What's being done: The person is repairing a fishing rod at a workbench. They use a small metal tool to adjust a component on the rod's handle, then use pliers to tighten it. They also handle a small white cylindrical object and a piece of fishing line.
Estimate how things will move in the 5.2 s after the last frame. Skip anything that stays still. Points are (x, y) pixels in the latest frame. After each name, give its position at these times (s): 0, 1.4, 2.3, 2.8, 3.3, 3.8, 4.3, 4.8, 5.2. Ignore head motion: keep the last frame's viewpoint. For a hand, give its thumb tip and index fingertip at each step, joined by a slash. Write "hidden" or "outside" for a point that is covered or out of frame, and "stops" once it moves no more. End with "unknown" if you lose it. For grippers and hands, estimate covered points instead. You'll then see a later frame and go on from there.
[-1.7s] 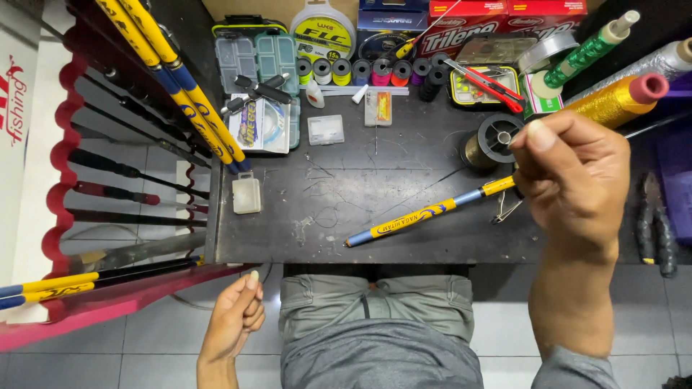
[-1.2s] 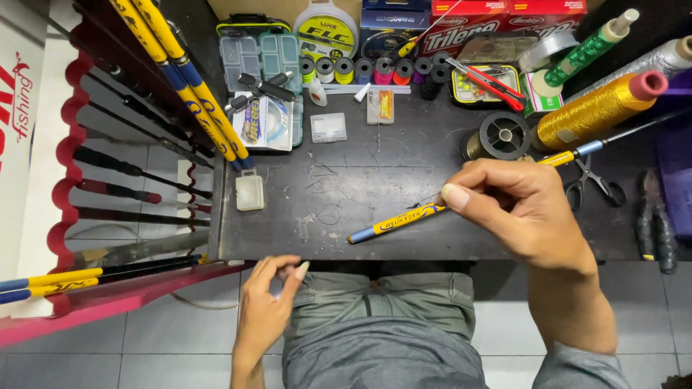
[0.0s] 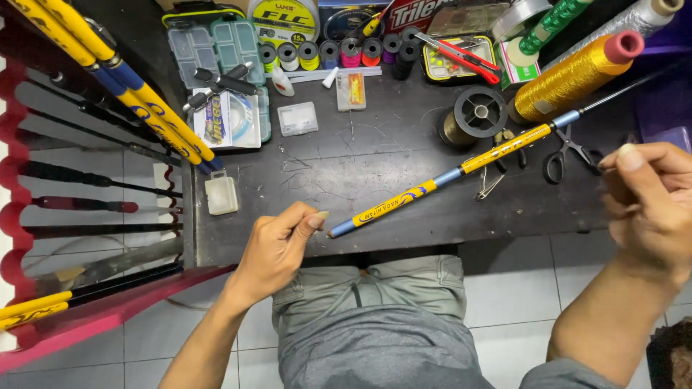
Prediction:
thin fishing line: (465, 188) (446, 174) (617, 148) (579, 163) (615, 143) (614, 146) (583, 160) (607, 152) (612, 147)
left hand: (315, 217)/(322, 230) (298, 190)/(298, 211) outside unknown
right hand: (627, 151)/(613, 167) (598, 155)/(588, 162) (585, 161)/(572, 169) (582, 168)/(575, 167) (583, 165)/(577, 164) (588, 162)/(580, 162) (585, 164)/(577, 164) (591, 162)/(580, 166) (596, 157)/(581, 162)

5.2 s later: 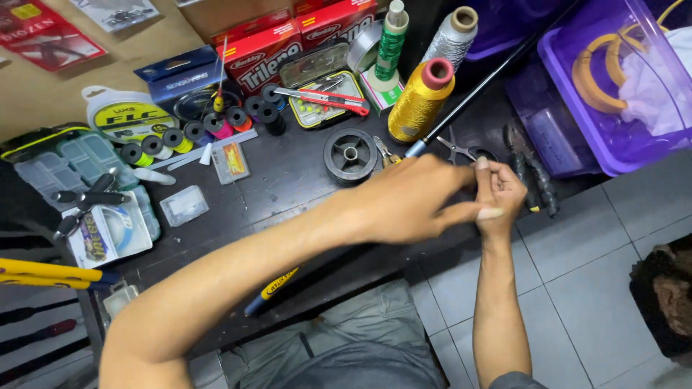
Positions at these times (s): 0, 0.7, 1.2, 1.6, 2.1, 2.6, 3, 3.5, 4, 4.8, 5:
yellow and blue fishing rod: (416, 149) (416, 149) (416, 149) (416, 149) (416, 149) (416, 149) (416, 149) (416, 149) (416, 149) (391, 178) (391, 179)
thin fishing line: (477, 161) (414, 242) (362, 291) (318, 292) (300, 296) (444, 279) (333, 285) (337, 248) (350, 281) (390, 268) (394, 262)
left hand: (491, 219)/(453, 205) (417, 314)/(403, 228) (275, 316)/(291, 319) (195, 312)/(213, 319) (91, 325)/(118, 322) (323, 311)/(331, 314) (321, 291)/(327, 295) (288, 241)/(291, 256) (335, 282)/(341, 287) (346, 243)/(330, 224) (339, 236)/(335, 228)
right hand: (482, 160)/(474, 166) (430, 238)/(426, 239) (447, 262)/(441, 266) (430, 273)/(427, 276) (492, 291)/(491, 288) (453, 289)/(449, 281) (340, 291)/(330, 278) (389, 263)/(387, 266) (359, 294)/(351, 278) (400, 272)/(393, 270) (405, 266)/(397, 265)

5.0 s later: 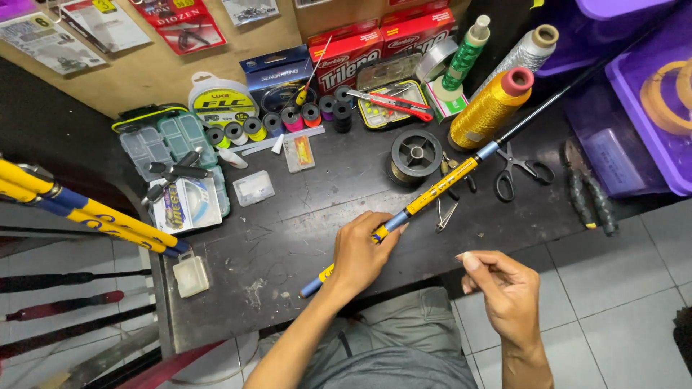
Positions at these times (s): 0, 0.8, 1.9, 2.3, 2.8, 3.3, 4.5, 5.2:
yellow and blue fishing rod: (441, 187) (462, 239) (371, 35) (384, 2) outside outside outside outside
thin fishing line: (456, 256) (510, 253) (398, 121) (327, 93) (311, 111) (311, 109) (318, 123) (322, 122)
left hand: (401, 229)/(396, 221) (386, 279)/(385, 268) (307, 171)/(286, 148) (310, 148)/(287, 113) (301, 132)/(235, 81) (303, 128)/(252, 89) (290, 126)/(269, 75) (284, 150)/(282, 103)
right hand: (469, 260)/(459, 260) (528, 254)/(521, 250) (425, 124)/(429, 114) (333, 99)/(353, 81) (318, 109)/(329, 107) (319, 104)/(327, 103) (324, 117)/(334, 120) (329, 116)/(338, 123)

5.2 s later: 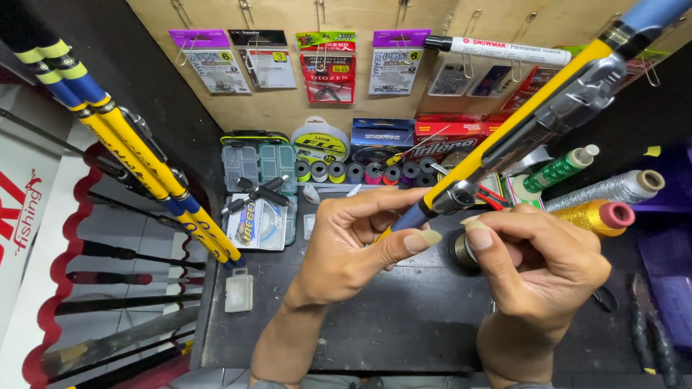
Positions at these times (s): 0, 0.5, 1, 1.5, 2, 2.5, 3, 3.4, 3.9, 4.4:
yellow and blue fishing rod: (524, 128) (509, 126) (507, 126) (517, 127) (526, 131) (531, 138) (537, 133) (521, 133) (511, 129) (515, 133)
left hand: (424, 239)/(429, 194) (415, 228)/(422, 200) (412, 227)/(423, 198) (425, 228)/(445, 215) (434, 226)/(451, 220) (440, 224)/(461, 224) (422, 218)/(440, 188) (435, 215)/(427, 193) (420, 219)/(418, 207) (418, 218)/(420, 213)
right hand: (474, 221)/(473, 226) (475, 230)/(500, 207) (441, 251)/(486, 159) (461, 229)/(460, 199) (459, 221)/(460, 196) (457, 222)/(455, 206) (462, 212)/(476, 208) (450, 212)/(463, 208) (442, 209)/(458, 208) (457, 223)/(456, 210)

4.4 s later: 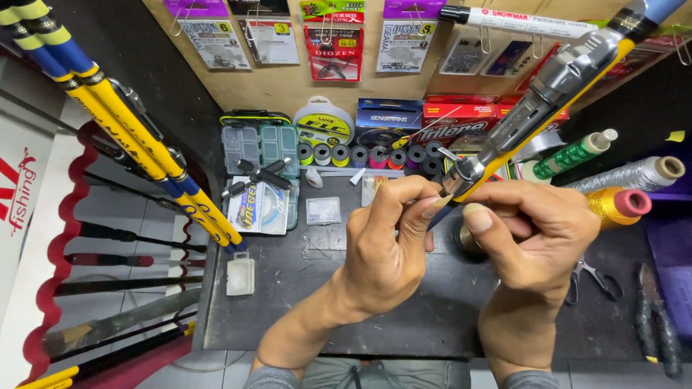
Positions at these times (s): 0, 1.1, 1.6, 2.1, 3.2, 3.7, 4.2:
yellow and blue fishing rod: (538, 113) (530, 114) (527, 109) (542, 121) (591, 113) (593, 99) (574, 96)
left hand: (429, 205)/(431, 200) (429, 204)/(431, 195) (424, 204)/(424, 191) (426, 207)/(425, 204) (459, 231)/(468, 191) (461, 201)/(473, 187) (452, 210)/(448, 187)
right hand: (469, 210)/(468, 197) (468, 220)/(468, 218) (467, 213)/(466, 212) (464, 211)/(479, 180) (495, 188)/(501, 159) (492, 187)/(506, 154) (502, 200)/(498, 187)

